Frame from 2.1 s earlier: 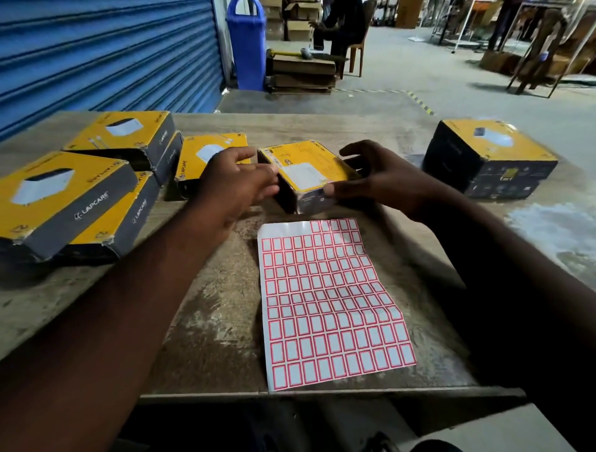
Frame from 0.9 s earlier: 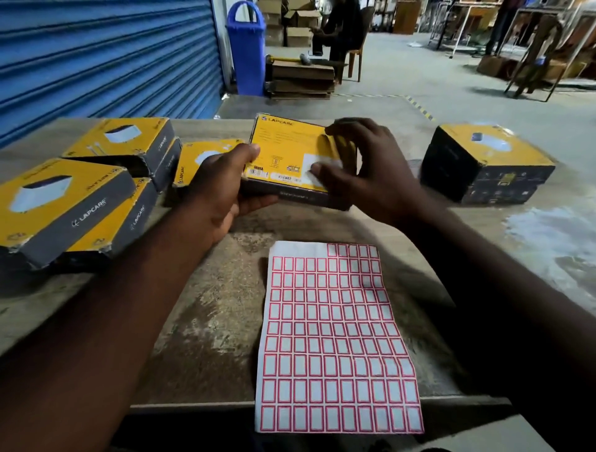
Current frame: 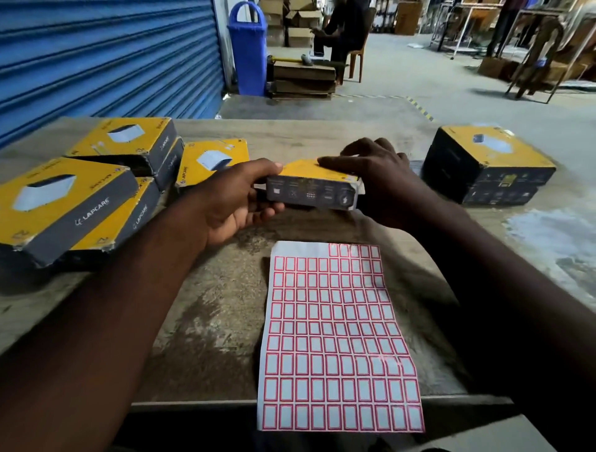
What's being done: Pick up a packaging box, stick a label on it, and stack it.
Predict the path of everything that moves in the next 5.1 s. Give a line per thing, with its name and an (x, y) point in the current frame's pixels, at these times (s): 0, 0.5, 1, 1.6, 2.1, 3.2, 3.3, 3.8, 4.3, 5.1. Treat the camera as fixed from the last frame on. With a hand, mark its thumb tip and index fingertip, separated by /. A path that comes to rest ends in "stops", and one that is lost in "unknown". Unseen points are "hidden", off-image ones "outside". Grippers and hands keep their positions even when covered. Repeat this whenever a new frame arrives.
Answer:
yellow and grey packaging box: (312, 184) (309, 189) (290, 181) stops
sheet of red-bordered labels: (334, 330) (334, 330) (334, 330) (324, 306) (326, 294) (331, 288) (331, 286) (330, 289) (327, 292) (328, 303)
small red-bordered label: (334, 251) (334, 251) (334, 251) (319, 227) hidden hidden hidden hidden hidden (307, 216)
left hand: (282, 166)/(283, 177) (296, 195)/(277, 201) (308, 214)/(305, 219) (307, 229)/(312, 228) (294, 215)/(297, 227) (292, 209)/(297, 221) (292, 208)/(297, 221) (292, 208)/(297, 220) (293, 209)/(297, 224) (297, 237)/(303, 230)
right hand: (341, 197)/(320, 153) (352, 190)/(332, 170) (326, 204)/(326, 203) (330, 229)/(321, 224) (308, 223)/(306, 210) (303, 218)/(299, 203) (302, 223)/(296, 202) (305, 224)/(300, 202) (306, 226)/(300, 198) (309, 214)/(307, 206)

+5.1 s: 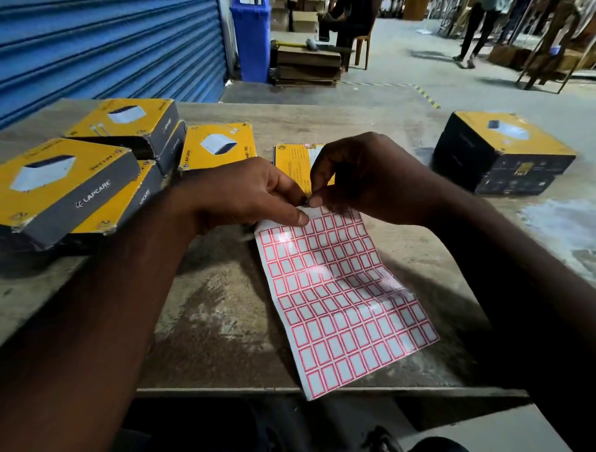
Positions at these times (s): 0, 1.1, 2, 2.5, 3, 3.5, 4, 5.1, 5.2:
yellow and grey packaging box: (299, 169) (302, 182) (300, 187) (303, 187) (311, 179) (314, 173) (313, 172) (317, 175) (317, 175)
sheet of red-bordered labels: (335, 292) (342, 319) stops
small red-bordered label: (314, 202) (314, 201) hidden hidden (318, 198) (321, 193) stops
left hand: (304, 224)/(310, 217) (306, 200)/(311, 175) (298, 202)/(313, 173) (296, 201)/(308, 175) (295, 204)/(305, 175) (326, 197)/(313, 165) (302, 206)/(307, 162) (325, 185)/(320, 158) (323, 183)/(322, 158)
right hand: (317, 200)/(316, 192) (323, 198)/(308, 173) (316, 197)/(301, 171) (317, 192)/(305, 168) (328, 207)/(331, 153) (332, 206)/(335, 156) (318, 191)/(335, 159) (327, 208)/(332, 162) (327, 208)/(331, 161)

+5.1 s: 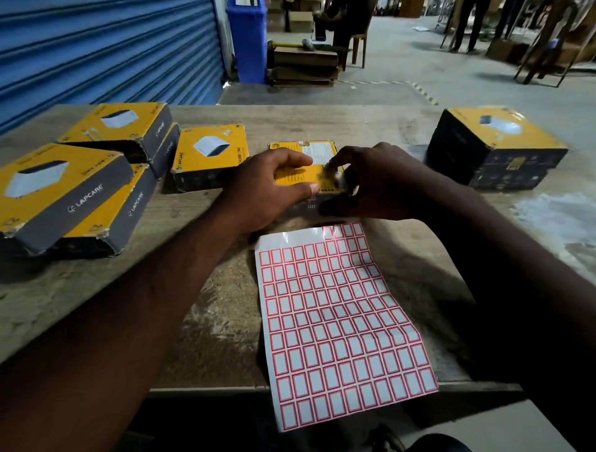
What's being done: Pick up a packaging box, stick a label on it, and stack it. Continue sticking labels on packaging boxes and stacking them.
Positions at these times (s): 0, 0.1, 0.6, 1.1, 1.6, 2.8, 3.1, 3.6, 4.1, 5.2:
yellow and grey packaging box: (308, 174) (308, 174) (303, 176) (301, 179) (309, 176) (313, 137) (324, 137) (347, 172) (543, 235) outside
small red-bordered label: (314, 191) (311, 192) (310, 195) (310, 195) (311, 195) (312, 91) hidden hidden hidden hidden
left hand: (316, 184)/(312, 157) (315, 182)/(313, 157) (284, 178)/(297, 154) (272, 183)/(296, 157) (313, 184)/(303, 156) (278, 151)/(269, 113) (289, 157)/(278, 119) (304, 146)/(300, 157) (418, 186)/(403, 202) (531, 197)/(506, 211)
right hand: (320, 207)/(324, 160) (320, 207)/(323, 160) (309, 171)/(330, 159) (305, 182)/(328, 163) (320, 165)/(329, 163) (327, 138)/(337, 114) (353, 107)/(350, 124) (350, 149)/(355, 164) (473, 185)/(472, 194) (570, 196)/(566, 207)

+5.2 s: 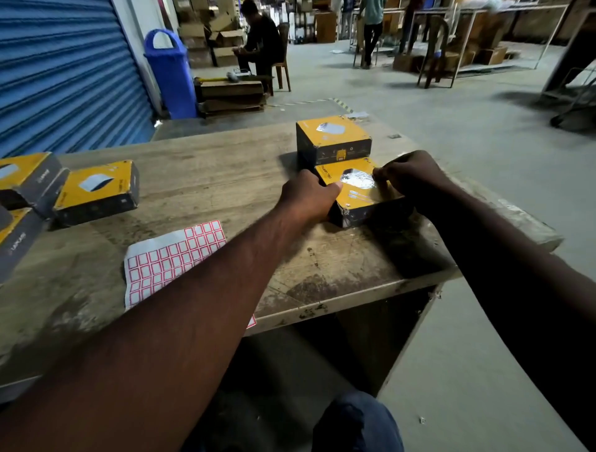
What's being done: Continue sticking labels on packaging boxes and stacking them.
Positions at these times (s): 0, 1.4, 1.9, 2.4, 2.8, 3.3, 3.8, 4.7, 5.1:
yellow and grey packaging box: (361, 189) (324, 182) stops
yellow and grey packaging box: (97, 190) (90, 188) (120, 170) (139, 150) (140, 175) (106, 186) stops
sheet of red-bordered labels: (172, 261) (172, 261) (172, 261) (172, 261) (172, 261) (172, 261) (171, 282) (175, 277) (181, 267)
small red-bordered label: (191, 233) (191, 233) (191, 233) (191, 233) (191, 233) (191, 233) (183, 226) (171, 219) (169, 220)
left hand: (340, 178)/(328, 191) (108, 215)/(84, 194) (120, 186)/(98, 156) (134, 158)/(119, 137) (147, 177)/(137, 157) (137, 175)/(137, 178) (172, 231)/(176, 234) (157, 221)/(167, 228) (155, 220)/(169, 224)
right hand: (375, 173)/(381, 181) (135, 216)/(124, 180) (169, 193)/(163, 156) (181, 137)/(186, 139) (188, 162)/(194, 160) (178, 187)/(173, 174) (181, 202)/(175, 200) (172, 230)/(156, 216) (166, 232)/(153, 216)

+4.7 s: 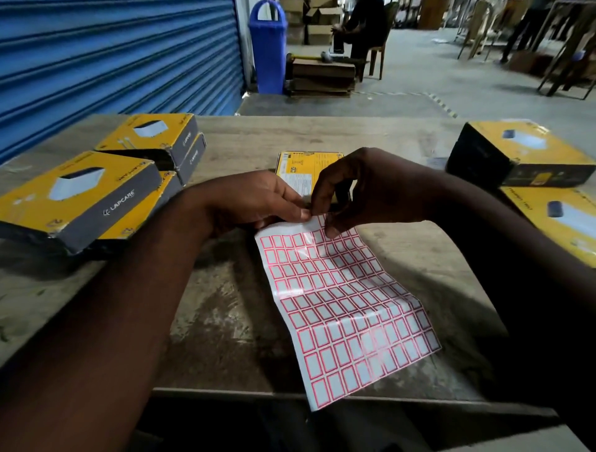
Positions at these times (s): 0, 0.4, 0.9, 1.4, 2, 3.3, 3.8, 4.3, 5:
yellow and grey packaging box: (306, 177) (306, 177) (306, 177) (306, 177) (305, 188) (290, 190) (294, 186) (304, 185) (303, 188)
sheet of red-bordered labels: (340, 303) (345, 290) (332, 306) (329, 313) stops
small red-bordered label: (322, 220) (320, 220) (323, 223) (317, 214) (311, 197) hidden hidden (315, 202) (315, 201)
left hand: (305, 218)/(311, 227) (304, 216)/(314, 223) (305, 218)/(309, 228) (309, 226)/(316, 230) (291, 199)/(296, 175) (298, 211)/(304, 173) (299, 211)/(304, 177) (293, 214)/(305, 180) (293, 211)/(305, 177)
right hand: (327, 236)/(314, 215) (322, 236)/(311, 215) (324, 228)/(320, 216) (324, 214)/(322, 206) (322, 192)/(305, 195) (306, 201)/(287, 167) (303, 211)/(293, 169) (316, 211)/(319, 187) (319, 201)/(313, 198)

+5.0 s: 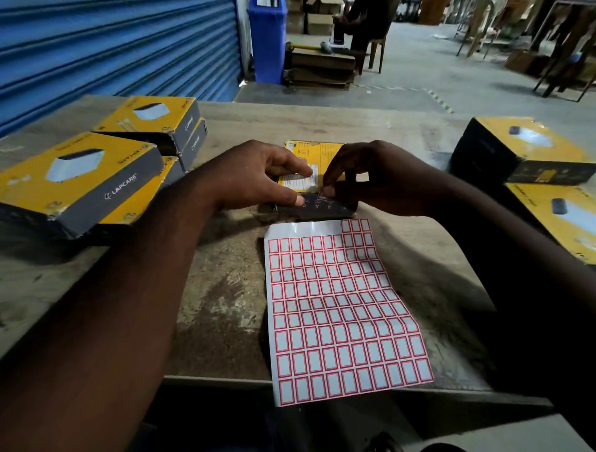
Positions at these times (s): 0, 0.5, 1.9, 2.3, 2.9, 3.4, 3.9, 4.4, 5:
left hand: (300, 202)/(313, 168) (302, 202)/(314, 169) (303, 203)/(315, 168) (301, 203)/(313, 170) (301, 203)/(315, 170) (298, 206)/(312, 170) (331, 187)/(305, 143) (315, 185)/(310, 147) (325, 199)/(311, 149)
right hand: (327, 192)/(322, 189) (329, 190)/(325, 189) (319, 199)/(329, 176) (315, 203)/(332, 176) (314, 172)/(339, 166) (316, 184)/(343, 165) (334, 179)/(347, 167) (313, 196)/(338, 163) (334, 210)/(341, 171)

